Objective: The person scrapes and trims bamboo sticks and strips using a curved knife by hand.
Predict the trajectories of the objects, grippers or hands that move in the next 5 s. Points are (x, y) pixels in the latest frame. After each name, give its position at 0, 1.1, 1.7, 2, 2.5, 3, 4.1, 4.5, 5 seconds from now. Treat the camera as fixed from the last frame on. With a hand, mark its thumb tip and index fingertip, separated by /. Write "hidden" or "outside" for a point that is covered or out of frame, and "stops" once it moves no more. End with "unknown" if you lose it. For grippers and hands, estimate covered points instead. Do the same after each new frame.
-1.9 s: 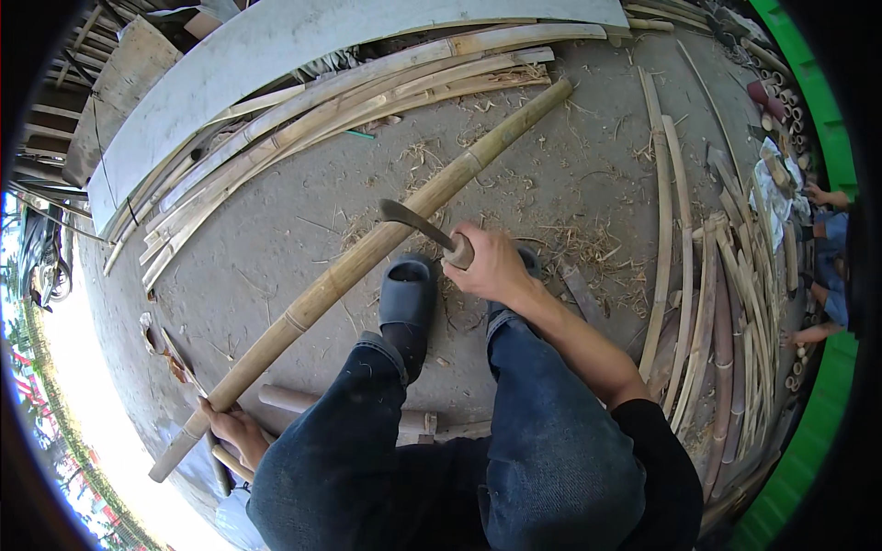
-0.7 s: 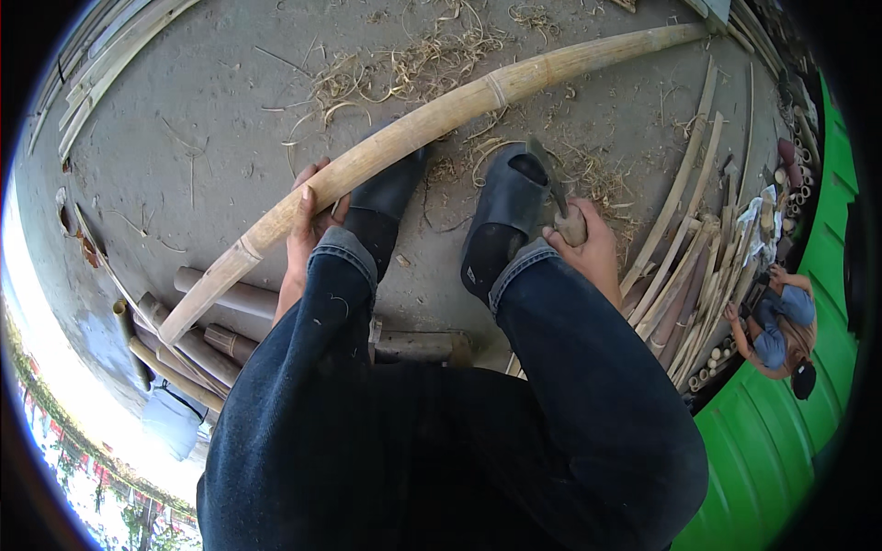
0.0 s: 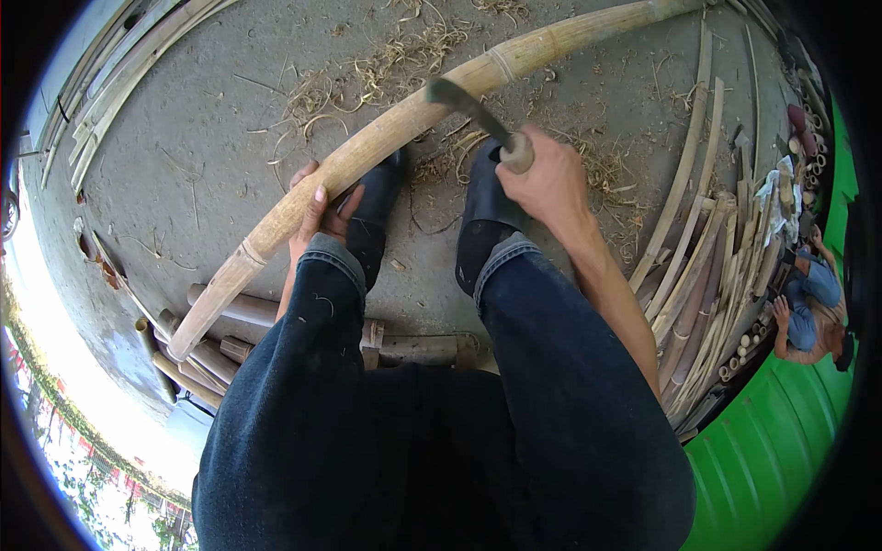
curved knife with wooden handle: (488, 121) (536, 81) (482, 117) (481, 112) (474, 124) (542, 116) (417, 143) (417, 182) (440, 155)
tan split bamboo strip: (404, 121) (378, 146) (389, 145) (381, 152) (384, 154) (387, 90) (460, 90) (462, 104) (479, 92)
left hand: (316, 187)/(307, 163) (322, 192)/(314, 165) (331, 200)/(318, 174) (327, 206)/(313, 185) (326, 212)/(313, 191) (326, 126)/(352, 116) (325, 217)/(308, 172) (366, 197)/(325, 135) (330, 222)/(297, 136)
right hand: (507, 157)/(520, 144) (516, 134)/(531, 116) (499, 157)/(514, 136) (496, 152)/(509, 132) (491, 164)/(503, 147) (527, 153)/(546, 146) (431, 187)/(449, 142) (445, 225)/(460, 180) (456, 206)/(478, 153)

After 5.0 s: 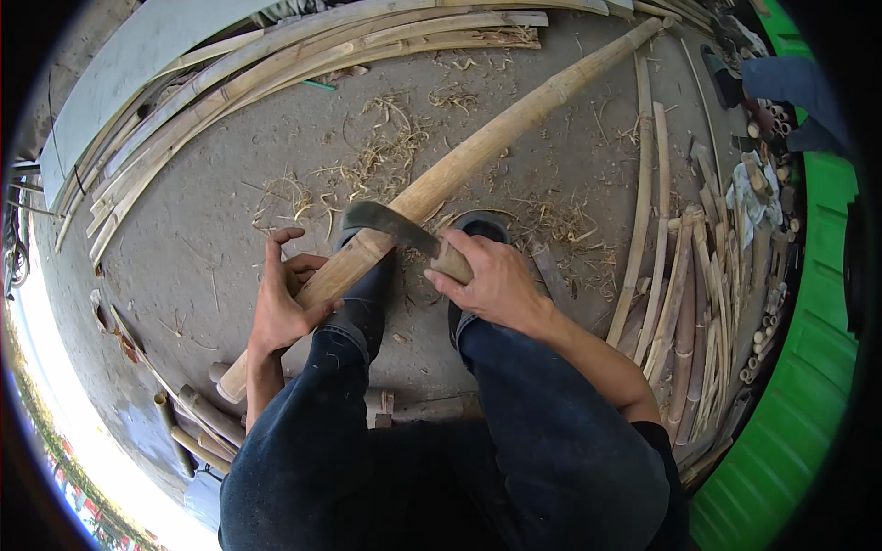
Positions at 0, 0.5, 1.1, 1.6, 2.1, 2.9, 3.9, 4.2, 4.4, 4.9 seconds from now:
curved knife with wooden handle: (418, 238) (454, 157) (409, 241) (457, 198) (530, 125) (538, 105) (489, 185) (497, 168) (466, 192) (463, 195)
tan split bamboo strip: (441, 182) (391, 160) (392, 205) (382, 190) (422, 200) (417, 183) (384, 242) stops
left hand: (336, 299)/(305, 232) (252, 318)/(253, 306) (259, 347)/(259, 336) (268, 317)/(262, 294) (303, 337)/(291, 312) (252, 373)/(236, 357) (328, 312)/(310, 278) stops
right hand: (435, 277)/(448, 233) (482, 197)/(488, 172) (449, 265)/(452, 245) (483, 216)/(494, 206) (537, 160)/(546, 156) (549, 142)/(558, 140) (496, 224)/(503, 186) (502, 198)/(507, 170) (487, 221)/(485, 193) (483, 228)/(478, 199)

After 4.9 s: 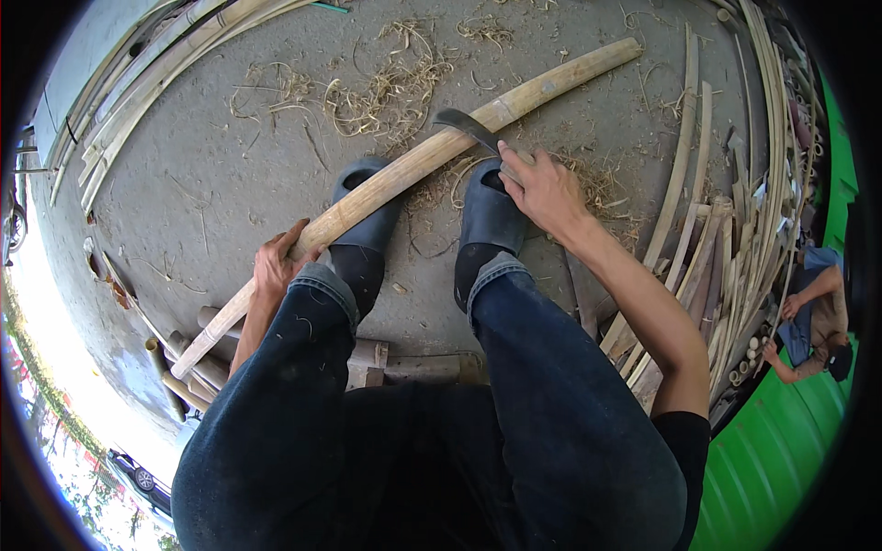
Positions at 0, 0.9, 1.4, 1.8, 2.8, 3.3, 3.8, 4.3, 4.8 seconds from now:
curved knife with wooden handle: (488, 139) (485, 148) (491, 125) (487, 125) (497, 131) (615, 81) (640, 120) (616, 136) (616, 136)
tan split bamboo strip: (393, 179) (388, 181) (388, 182) (387, 182) (404, 163) (410, 166) (396, 184) (397, 109) (673, 26)
left hand: (323, 252)/(305, 223) (318, 253)/(305, 226) (316, 254)/(299, 233) (323, 254)/(303, 228) (298, 263)/(282, 252) (271, 273)/(258, 265) (249, 278)/(240, 272) (173, 188)/(168, 176) (440, 117)/(503, 59)
right hand: (506, 178)/(504, 146) (508, 182)/(504, 149) (511, 168)/(509, 137) (518, 156)/(518, 126) (514, 171)/(514, 137) (611, 109)/(622, 92) (627, 142)/(644, 127) (508, 164)/(529, 62) (666, 343)/(680, 330)

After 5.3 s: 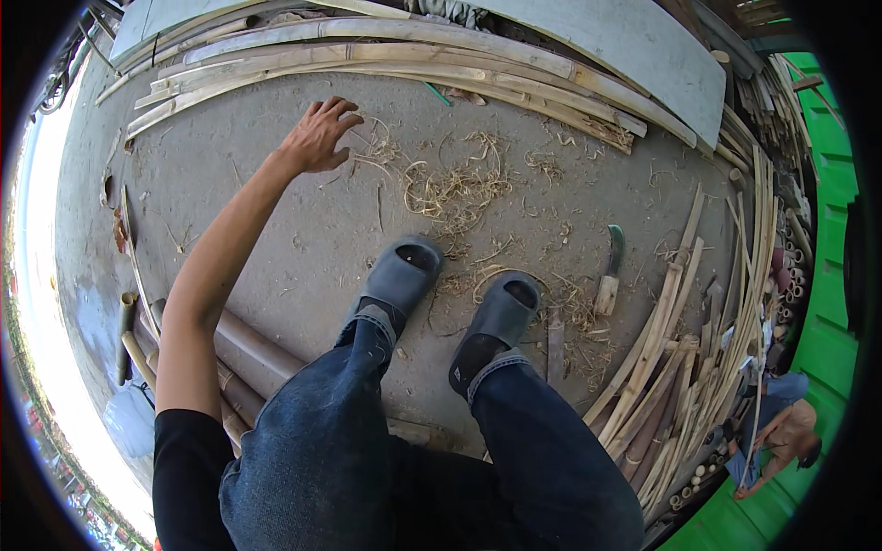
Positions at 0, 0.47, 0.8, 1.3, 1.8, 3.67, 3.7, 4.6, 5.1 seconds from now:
curved knife with wooden handle: (612, 269) (614, 266) (606, 270) (600, 283) (594, 287) (650, 317) (621, 310) (523, 249) (603, 225)
grey-skinned split bamboo strip: (413, 30) (413, 30) (413, 30) (432, 47) (461, 168) (446, 240) (447, 242) (453, 246) (462, 228)
left hand: (342, 150)/(360, 117) (392, 83)/(399, 46) (367, 43)/(382, 12) (391, 55)/(387, 36) (499, 186)/(482, 167) (373, 278)/(371, 252) (378, 277)/(376, 250) (416, 280)/(408, 257) (382, 262)/(374, 254)
right hand: (579, 478)/(597, 478) (597, 286)/(623, 272) (586, 302)/(608, 295) (580, 316)/(601, 310) (555, 324)/(567, 306) (599, 320)/(608, 304) (574, 324)/(586, 311) (544, 272)/(553, 260) (590, 259)/(600, 253)

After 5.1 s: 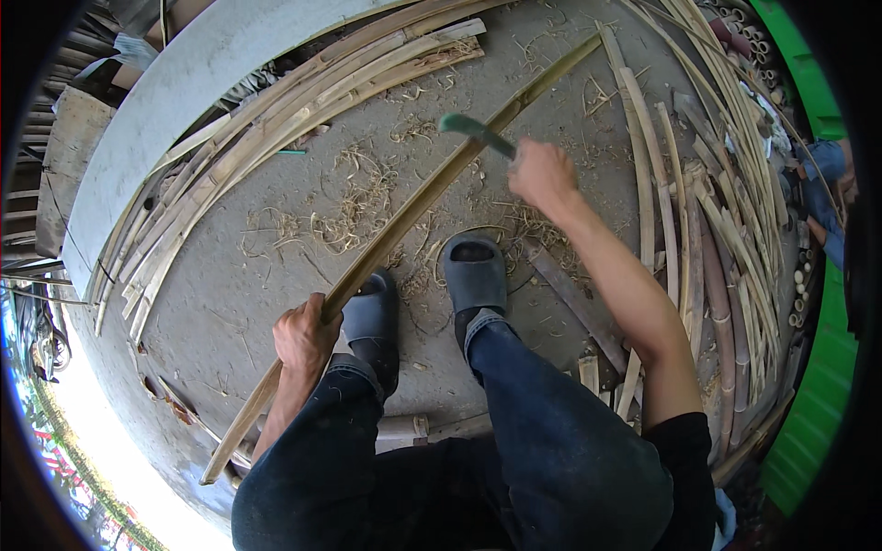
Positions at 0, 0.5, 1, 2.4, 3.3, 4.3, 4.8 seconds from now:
curved knife with wooden handle: (491, 139) (495, 161) (465, 134) (524, 111) (541, 109) (475, 174) (462, 189)
grey-skinned split bamboo strip: (389, 236) (388, 241) (371, 247) (422, 210) (409, 241) (395, 245) (396, 261)
left hand: (335, 313)/(321, 313) (362, 295)/(336, 285) (303, 351)/(290, 346) (342, 328)/(327, 314) (287, 396)/(275, 391) (284, 385)/(275, 380) (292, 398)/(284, 393)
right hand: (517, 174)/(525, 161) (468, 191)/(481, 185) (453, 165)/(460, 163) (533, 146)/(539, 141) (535, 137)/(551, 124) (492, 193)/(504, 170) (480, 218)/(494, 191)

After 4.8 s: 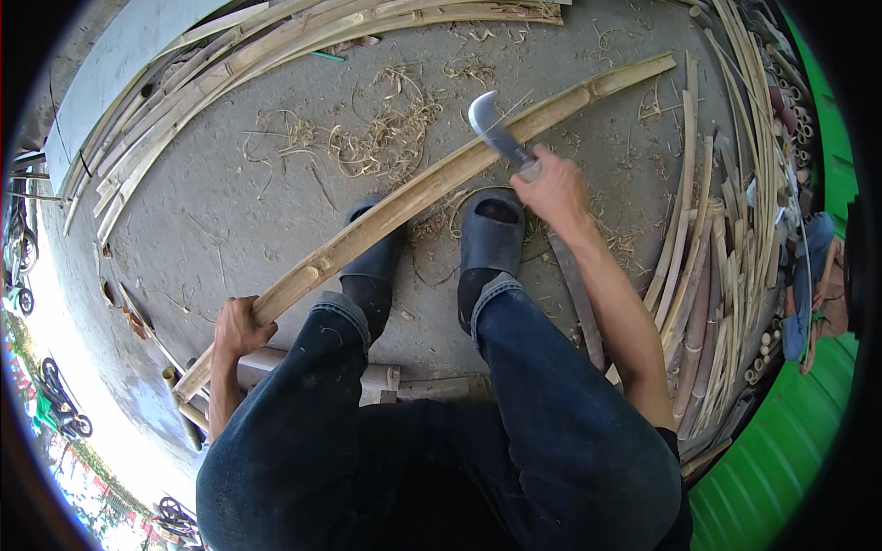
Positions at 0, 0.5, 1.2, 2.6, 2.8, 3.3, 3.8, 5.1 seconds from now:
curved knife with wooden handle: (507, 143) (557, 128) (459, 186) (468, 176) (593, 117) (593, 112) (468, 185) (563, 94)
grey-skinned split bamboo strip: (413, 197) (424, 185) (465, 166) (440, 182) (450, 168) (452, 171) (453, 160) (434, 157)
left hand: (267, 325)/(259, 317) (302, 288)/(291, 276) (334, 270)/(320, 259) (320, 284)/(304, 275) (315, 279)/(297, 270) (312, 285)/(297, 275) (304, 280)/(290, 274) (277, 271)/(267, 270)
right hand: (518, 178)/(538, 157) (555, 162)/(572, 154) (479, 226)/(497, 204) (492, 215)/(511, 193) (590, 150)/(608, 138) (592, 145)/(609, 137) (497, 222)/(508, 199) (566, 128)/(581, 119)

